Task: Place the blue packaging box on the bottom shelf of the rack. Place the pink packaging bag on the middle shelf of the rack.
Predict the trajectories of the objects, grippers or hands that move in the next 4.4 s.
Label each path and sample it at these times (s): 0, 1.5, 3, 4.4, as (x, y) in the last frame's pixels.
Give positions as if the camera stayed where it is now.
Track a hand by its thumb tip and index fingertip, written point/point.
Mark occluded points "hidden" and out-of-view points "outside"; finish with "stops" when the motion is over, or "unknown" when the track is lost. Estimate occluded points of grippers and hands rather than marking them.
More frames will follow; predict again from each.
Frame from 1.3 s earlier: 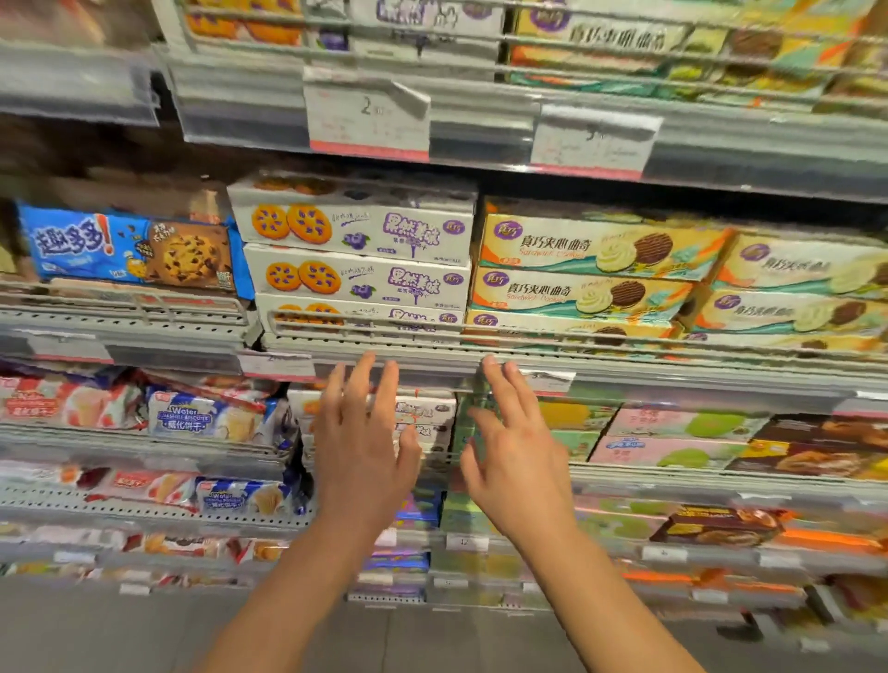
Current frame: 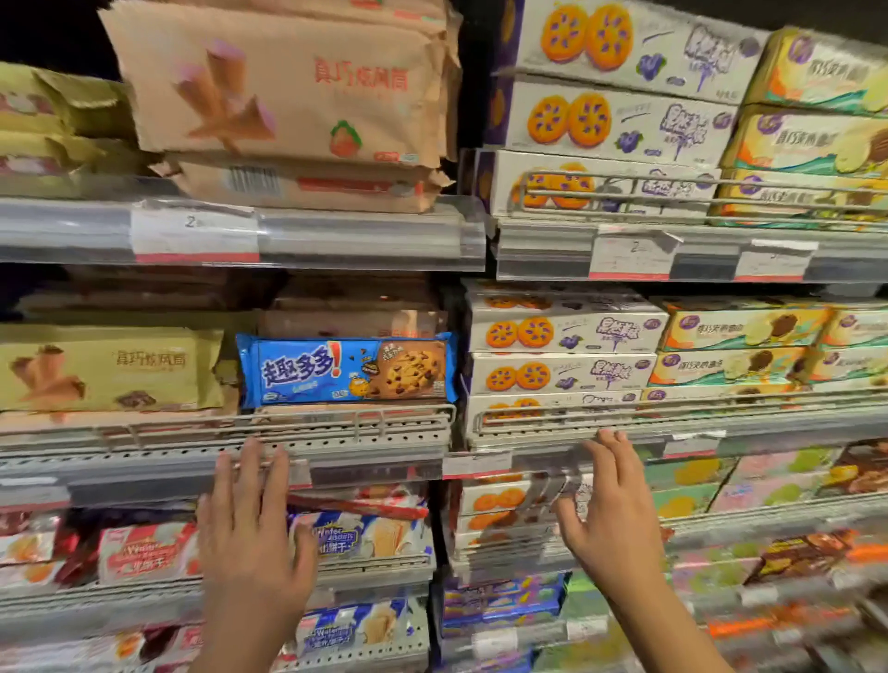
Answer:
red and white wafer pack: (358, 505) (358, 505) (343, 508) outside
blue and white wafer pack: (136, 518) (136, 518) (136, 518) (154, 513)
left hand: (303, 529)/(277, 459) (113, 579)/(105, 477) (88, 566)/(111, 481) outside
right hand: (565, 501)/(584, 454) (307, 515)/(314, 494) (401, 503)/(390, 527) (210, 526)/(237, 519)

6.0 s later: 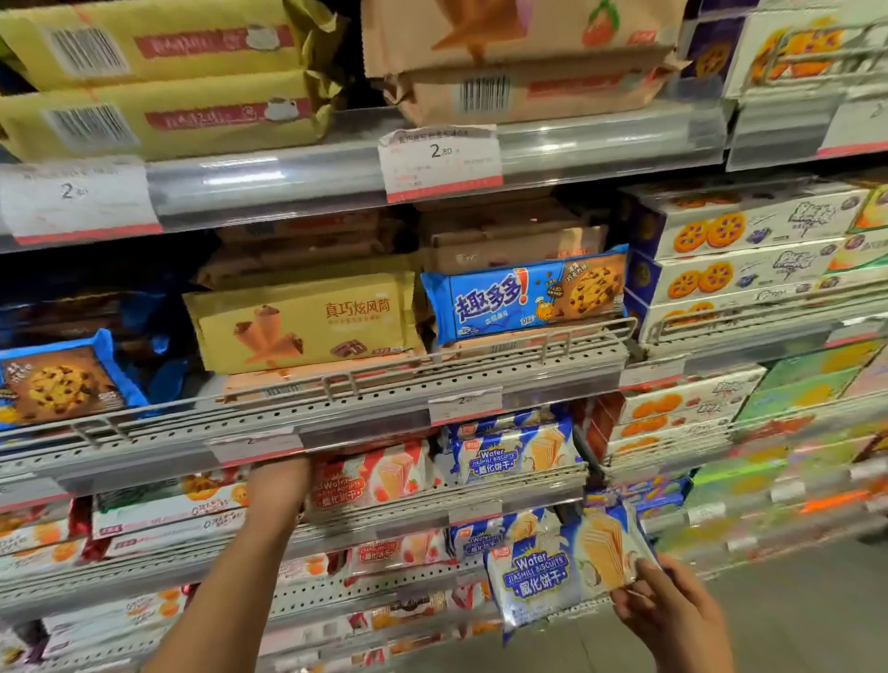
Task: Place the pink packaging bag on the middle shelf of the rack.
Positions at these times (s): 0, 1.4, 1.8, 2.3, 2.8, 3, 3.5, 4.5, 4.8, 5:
blue and white wafer pack: (569, 563) (541, 477) (517, 454) (520, 448) (506, 450) stops
blue chocolate chip cookie pack: (527, 297) (527, 297) (527, 297) (527, 297) (527, 297) (527, 297) (527, 297) (552, 294) (545, 309) (502, 323)
left hand: (314, 455)/(318, 470) (473, 511)/(486, 491) (462, 442)/(471, 430) (486, 444)/(485, 426) (433, 487)/(442, 472) (394, 498)/(392, 460) (264, 487)/(208, 432) (253, 468)/(230, 405) (240, 473)/(221, 403) (242, 469)/(223, 408)
right hand: (624, 559)/(635, 561) (604, 491)/(609, 488) (563, 426)/(563, 415) (556, 418)/(553, 428) (556, 450)/(551, 426) (512, 461)/(502, 402) (507, 462)/(495, 399) (479, 337)/(489, 292) (488, 358)/(461, 310) (465, 370)/(430, 343)

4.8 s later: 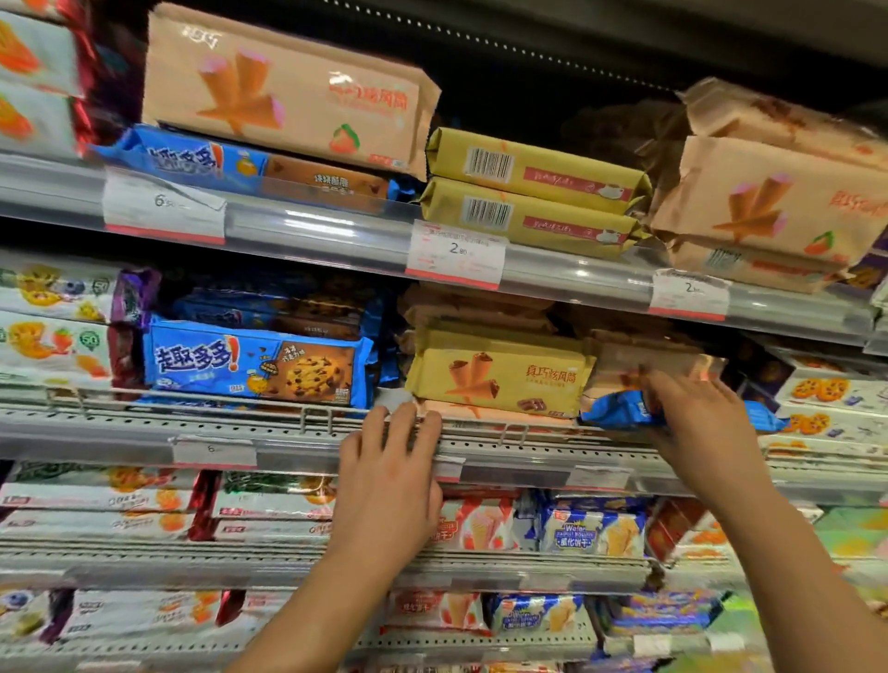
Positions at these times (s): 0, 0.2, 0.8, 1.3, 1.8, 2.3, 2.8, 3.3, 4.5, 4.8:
blue chocolate chip cookie pack: (677, 413) (655, 417) (573, 457) (441, 364) (480, 275) (539, 233) (475, 121) (324, 85) (293, 108) (293, 108)
pink strawberry cone snack bag: (289, 94) (289, 94) (289, 94) (289, 94) (301, 105) (240, 73) (270, 330) (283, 331) (301, 333) (424, 406)
left hand: (429, 489)/(425, 423) (434, 486)/(425, 428) (537, 491)/(541, 410) (405, 317)/(405, 325) (330, 164)/(340, 21) (228, 145)/outside (259, 378)/(263, 285) (274, 371)/(268, 286) (300, 380)/(293, 289) (460, 448)/(441, 340)
right hand: (651, 444)/(653, 401) (656, 450)/(657, 424) (551, 481)/(545, 462) (469, 433)/(491, 323) (508, 327)/(510, 225) (569, 288)/(590, 178) (484, 195)/(515, 83) (320, 132)/(307, 50) (380, 310)/(413, 280) (517, 402)/(547, 386)

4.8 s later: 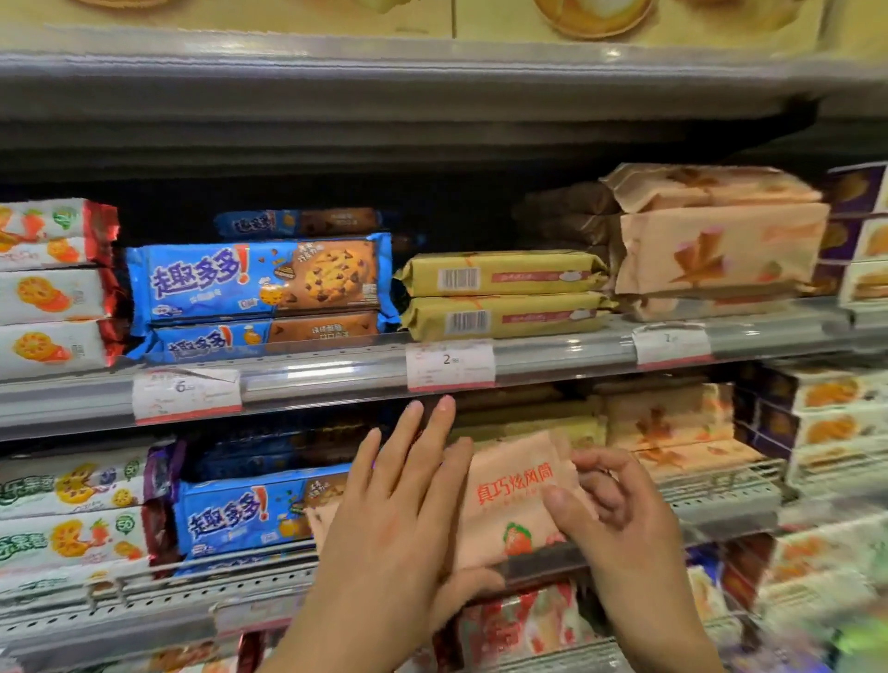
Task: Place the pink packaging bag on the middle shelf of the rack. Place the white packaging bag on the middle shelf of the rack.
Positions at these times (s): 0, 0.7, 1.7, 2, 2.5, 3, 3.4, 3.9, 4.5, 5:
pink strawberry cone snack bag: (455, 511) (673, 505) (653, 434) (659, 437) (658, 429) (658, 429) (658, 429) (658, 429) hidden hidden
left hand: (501, 557)/(456, 449) (635, 513)/(608, 481) (724, 497)/(679, 431) (723, 518)/(676, 451) (689, 534)/(654, 461) outside/(461, 596) outside outside/(136, 614) outside/(137, 624) outside/(35, 643)
right hand: (543, 496)/(567, 471) (814, 512)/(826, 509) (738, 482)/(744, 437) (733, 503)/(749, 433) (692, 498)/(698, 435) (665, 539)/(646, 497) (620, 548)/(595, 518) (493, 602)/(488, 534) (322, 669)/(305, 592) outside/(309, 592)

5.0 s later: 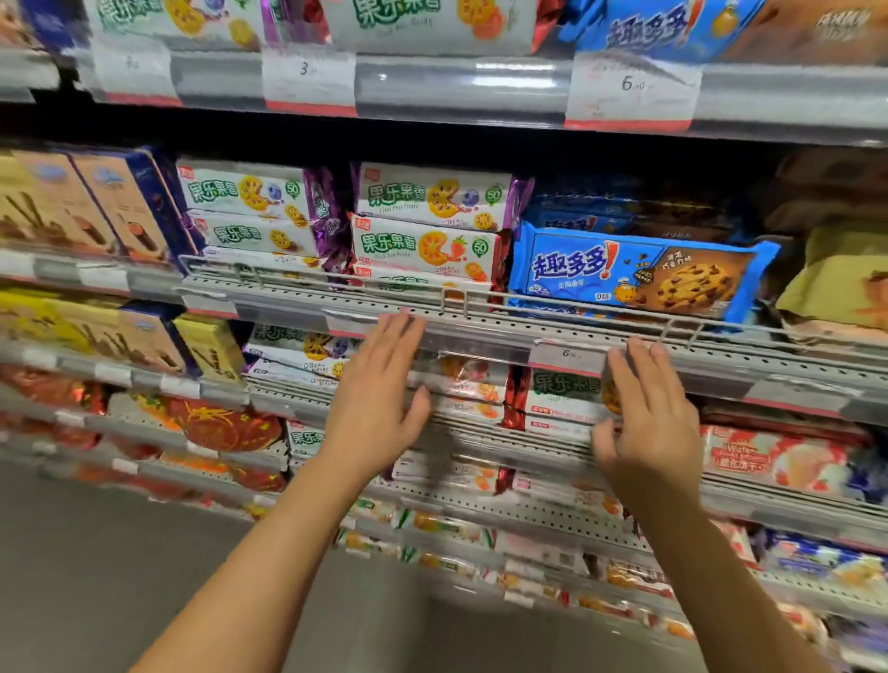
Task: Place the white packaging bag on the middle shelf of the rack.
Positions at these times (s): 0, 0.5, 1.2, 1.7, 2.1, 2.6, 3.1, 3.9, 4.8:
white and purple blueberry biscuit pack: (437, 197) (437, 197) (437, 197) (423, 196) (449, 209) (429, 219) (410, 114) (408, 122) (399, 80)
white and red strawberry biscuit pack: hidden hidden outside outside outside outside outside outside (120, 73)
left hand: (422, 386)/(416, 320) (339, 392)/(325, 326) (265, 320)/(272, 256) (264, 160)/(254, 69) (269, 172)/(255, 71) (264, 155)/(255, 70) outside outside (89, 68)/(106, 24)
right hand: (614, 419)/(619, 356) (558, 399)/(600, 353) (362, 373)/(382, 320) (404, 197)/(415, 179) (436, 219)/(454, 176) (430, 242)/(424, 164) (385, 134)/(398, 65) (389, 138)/(400, 68) (377, 104)/(363, 30)

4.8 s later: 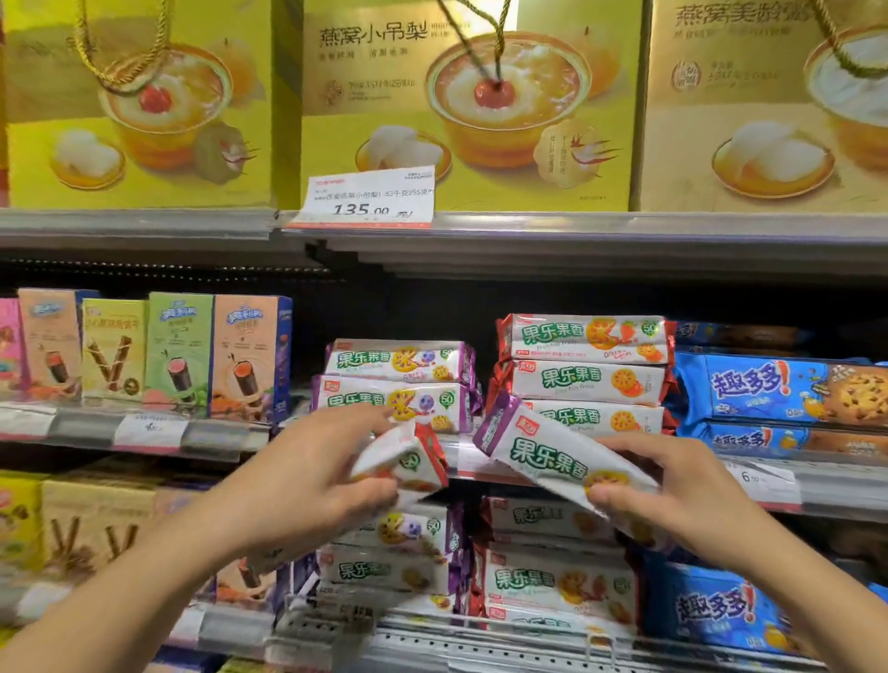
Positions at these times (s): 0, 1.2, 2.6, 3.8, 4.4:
white and purple blueberry biscuit pack: (576, 465) (400, 327) (407, 326) stops
white and red strawberry biscuit pack: (375, 465) (395, 534) outside (553, 528) (554, 526)
left hand: (399, 484)/(397, 444) (411, 542)/(408, 486) outside/(591, 666) (508, 570)/(485, 524) outside
right hand: (590, 497)/(580, 450) (404, 328)/(400, 318) outside/(628, 662) (616, 563)/(629, 543) outside

